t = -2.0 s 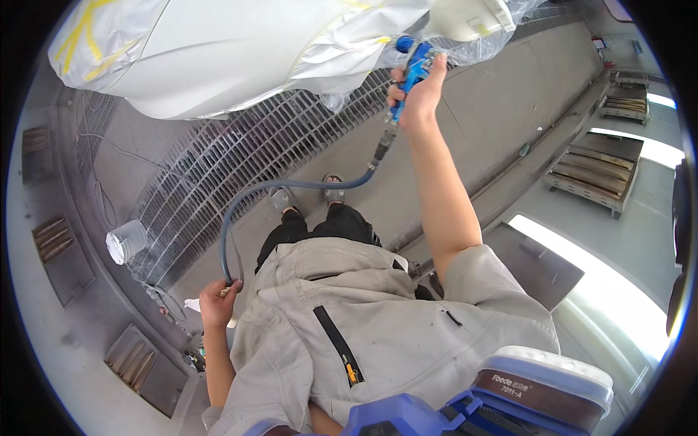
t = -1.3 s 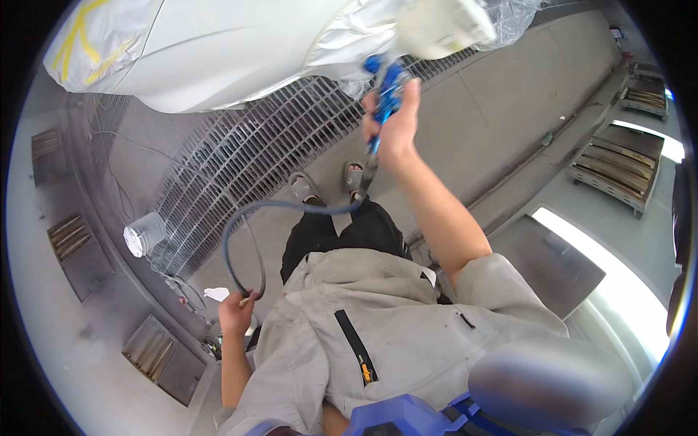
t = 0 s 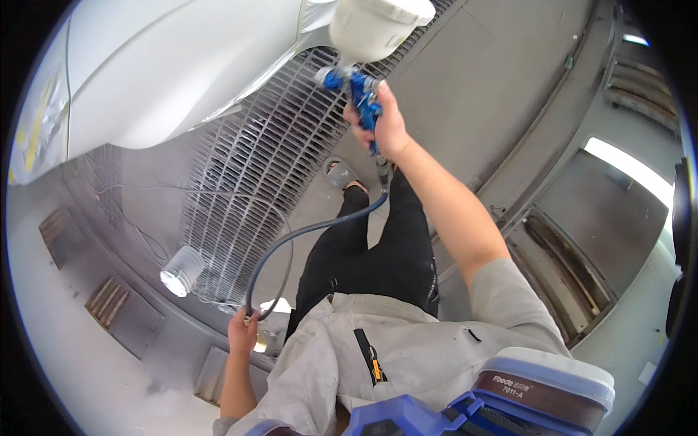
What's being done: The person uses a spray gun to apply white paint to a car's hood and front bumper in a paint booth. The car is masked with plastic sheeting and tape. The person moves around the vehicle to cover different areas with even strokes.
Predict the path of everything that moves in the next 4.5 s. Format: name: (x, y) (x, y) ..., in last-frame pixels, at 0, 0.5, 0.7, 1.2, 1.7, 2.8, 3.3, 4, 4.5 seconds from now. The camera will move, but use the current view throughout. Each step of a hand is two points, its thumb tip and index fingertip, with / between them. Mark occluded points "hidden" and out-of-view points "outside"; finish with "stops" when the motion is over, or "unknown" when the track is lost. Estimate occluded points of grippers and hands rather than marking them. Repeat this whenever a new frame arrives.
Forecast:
blue spray gun with white paint cup: (361, 93) (370, 90) (404, 77) outside outside (425, 95) (486, 187) (362, 339) hidden
blue-gray air hose: (297, 233) (284, 228) (287, 228) (293, 181) (307, 215) (358, 243) (416, 296) (376, 313) (368, 191)
pale yellow cloth: (260, 343) (266, 348) (282, 345) (308, 325) (318, 342) (320, 343) (382, 282) (342, 308) (311, 266)
left hand: (256, 313)/(255, 315) (260, 316)/(261, 318) (276, 312)/(276, 314) (295, 280)/(291, 281) (302, 298)/(298, 299) (319, 299)/(314, 295) (419, 262)/(421, 240) (373, 294)/(382, 276) (317, 252)/(307, 249)
right hand: (385, 78)/(351, 112) (386, 81)/(360, 97) (421, 69)/(389, 82) outside outside/(454, 1) (446, 87)/(411, 114) (531, 205)/(447, 188) (476, 374)/(312, 311) unknown

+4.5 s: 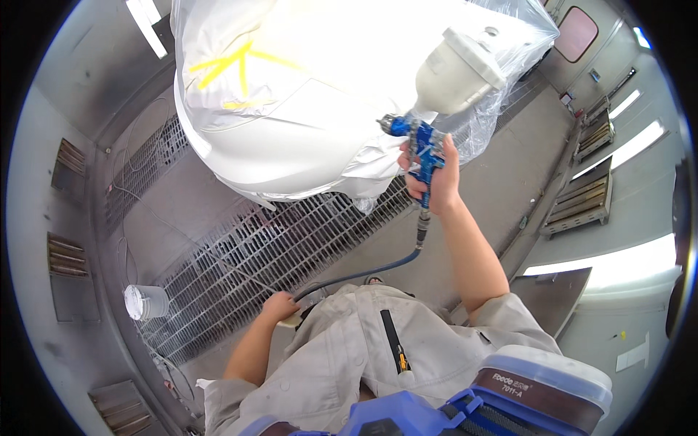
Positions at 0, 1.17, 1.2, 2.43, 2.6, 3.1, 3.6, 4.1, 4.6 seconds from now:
blue spray gun with white paint cup: (422, 142) (400, 196) (397, 199) (425, 207) (431, 196) (442, 192) (434, 192) (420, 196) (377, 221)
blue-gray air hose: (349, 278) (286, 311) (286, 308) (302, 294) (305, 294) (321, 309) (325, 311) (302, 310) (279, 318)
pale yellow cloth: (290, 319) hidden hidden hidden hidden hidden hidden (289, 365) (264, 375)
left hand: (300, 308)/(291, 307) (281, 339)/(276, 340) (279, 340)/(274, 341) (284, 333)/(281, 334) (289, 333)/(287, 334) (310, 343)/(307, 346) (320, 346)/(314, 351) (296, 346)/(292, 349) (270, 357)/(265, 358)
right hand: (449, 135)/(403, 151) (423, 194)/(388, 203) (421, 197)/(385, 204) (448, 205)/(410, 208) (446, 193)/(415, 199) (424, 207)/(422, 198) (418, 207)/(416, 200) (405, 211)/(405, 204) (361, 238)/(363, 230)

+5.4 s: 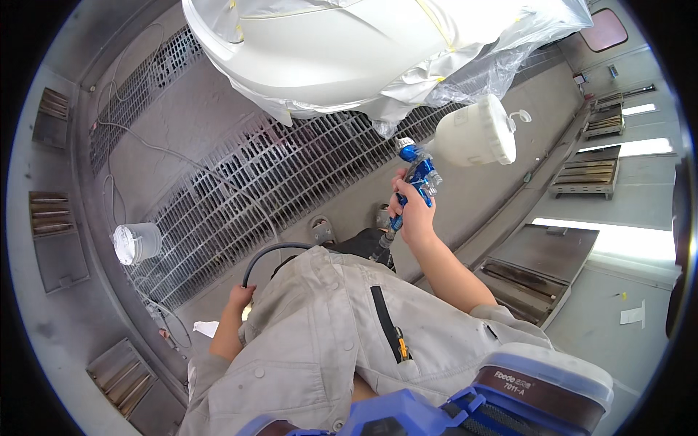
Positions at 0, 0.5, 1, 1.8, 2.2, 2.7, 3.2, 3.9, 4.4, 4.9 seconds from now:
blue spray gun with white paint cup: (419, 169) (424, 167) (448, 154) (495, 111) (497, 108) (488, 107) (458, 107) (419, 136) (424, 150) (430, 149)
blue-gray air hose: (269, 249) (274, 245) (291, 249) (334, 235) (339, 235) (334, 239) (307, 244) (281, 248) stops
left hand: (255, 287)/(251, 293) (253, 287)/(250, 290) (276, 291)/(273, 294) (326, 277)/(319, 284) (337, 273)/(333, 282) (330, 278)/(324, 285) (299, 281)/(296, 281) (268, 284)/(265, 284) stops
right hand: (400, 182)/(400, 174) (406, 176)/(406, 168) (430, 164)/(429, 156) (482, 124)/(478, 117) (487, 119)/(482, 114) (478, 120)/(473, 115) (446, 121)/(437, 112) (401, 150)/(397, 141) (404, 161)/(401, 152) (411, 161)/(407, 151)

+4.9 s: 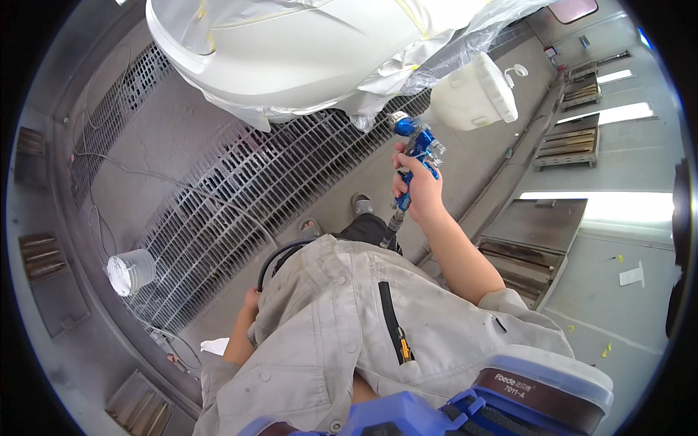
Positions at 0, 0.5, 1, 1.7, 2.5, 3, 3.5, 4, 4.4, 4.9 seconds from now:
blue spray gun with white paint cup: (420, 143) (444, 123) (463, 105) (479, 101) (470, 106) (466, 104) (471, 109) (446, 111) (414, 115) (387, 132)
blue-gray air hose: (279, 252) (288, 238) (299, 239) (309, 235) (332, 243) (331, 241) (324, 237) (300, 240) (287, 249) (268, 257)
left hand: (267, 290)/(264, 290) (275, 280)/(271, 284) (292, 279)/(288, 279) (306, 274)/(303, 275) (331, 283)/(324, 291) (332, 283)/(325, 288) (319, 280)/(315, 282) (293, 285)/(291, 284) (282, 290)/(277, 288) (259, 295)/(256, 293)
right hand: (403, 157)/(397, 147) (426, 136)/(420, 129) (450, 117)/(444, 111) (467, 115)/(464, 109) (460, 120)/(456, 115) (457, 120)/(452, 115) (460, 122)/(455, 117) (432, 126)/(428, 120) (399, 134)/(397, 128) (371, 150)/(370, 143)

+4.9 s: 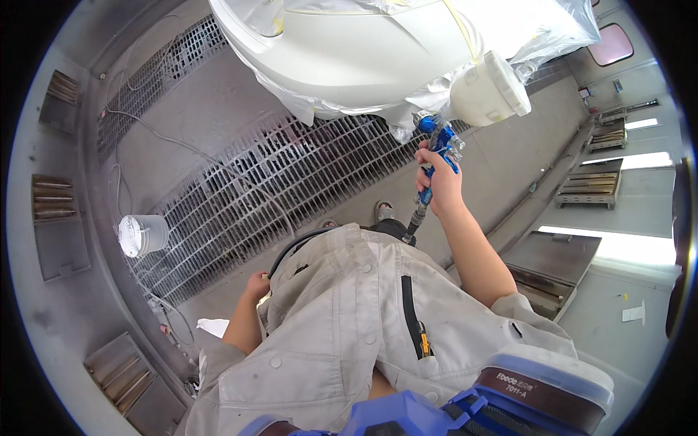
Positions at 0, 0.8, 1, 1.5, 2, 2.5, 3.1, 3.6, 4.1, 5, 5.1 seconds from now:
blue spray gun with white paint cup: (441, 138) (441, 150) (443, 150) (477, 132) (498, 119) (508, 118) (499, 118) (470, 111) (429, 119) (366, 134) (348, 140)
blue-gray air hose: (292, 244) (292, 250) (293, 250) (311, 240) (320, 228) (332, 230) (331, 235) (314, 241) (289, 237) (258, 269) (257, 267)
pale yellow cloth: hidden hidden (265, 307) (284, 302) hidden hidden hidden hidden (262, 295) hidden hidden
left hand: (276, 280)/(272, 277) (275, 286)/(270, 286) (276, 285)/(272, 286) (293, 276)/(290, 278) (306, 268)/(300, 269) (320, 273)/(315, 274) (319, 275)/(315, 275) (300, 278)/(297, 277) (276, 270)/(272, 270) (236, 311)/(243, 319) (232, 318)/(241, 325)
right hand: (425, 152)/(424, 146) (425, 164)/(424, 158) (426, 161)/(424, 156) (461, 144)/(457, 139) (485, 128)/(481, 124) (497, 128)/(494, 123) (487, 129)/(483, 124) (457, 124)/(454, 120) (412, 133)/(411, 129) (356, 147)/(370, 123) (342, 147)/(350, 124)

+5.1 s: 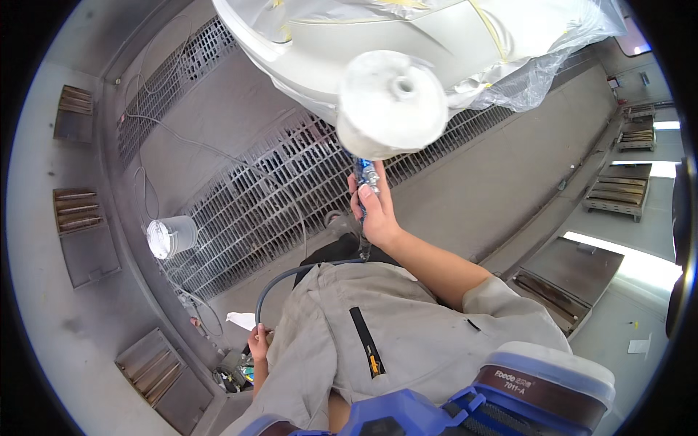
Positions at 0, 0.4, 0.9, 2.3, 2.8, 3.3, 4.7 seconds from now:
blue spray gun with white paint cup: (366, 172) (271, 123) (222, 77) (207, 57) (185, 64) (196, 72) (207, 66)
blue-gray air hose: (284, 275) (346, 242) (233, 216) (170, 119) (178, 94) (194, 100) (180, 114)
left hand: (259, 323)/(268, 329) (254, 308)/(262, 313) (198, 259)/(203, 264) (152, 119)/(150, 127) (164, 90)/(163, 91) (174, 100)/(174, 105) (164, 121)/(166, 122)
right hand: (360, 184)/(369, 150) (268, 136)/(284, 111) (207, 89)/(240, 70) (200, 59)/(209, 62) (175, 70)/(186, 67) (187, 77)/(201, 72) (202, 72)/(204, 72)

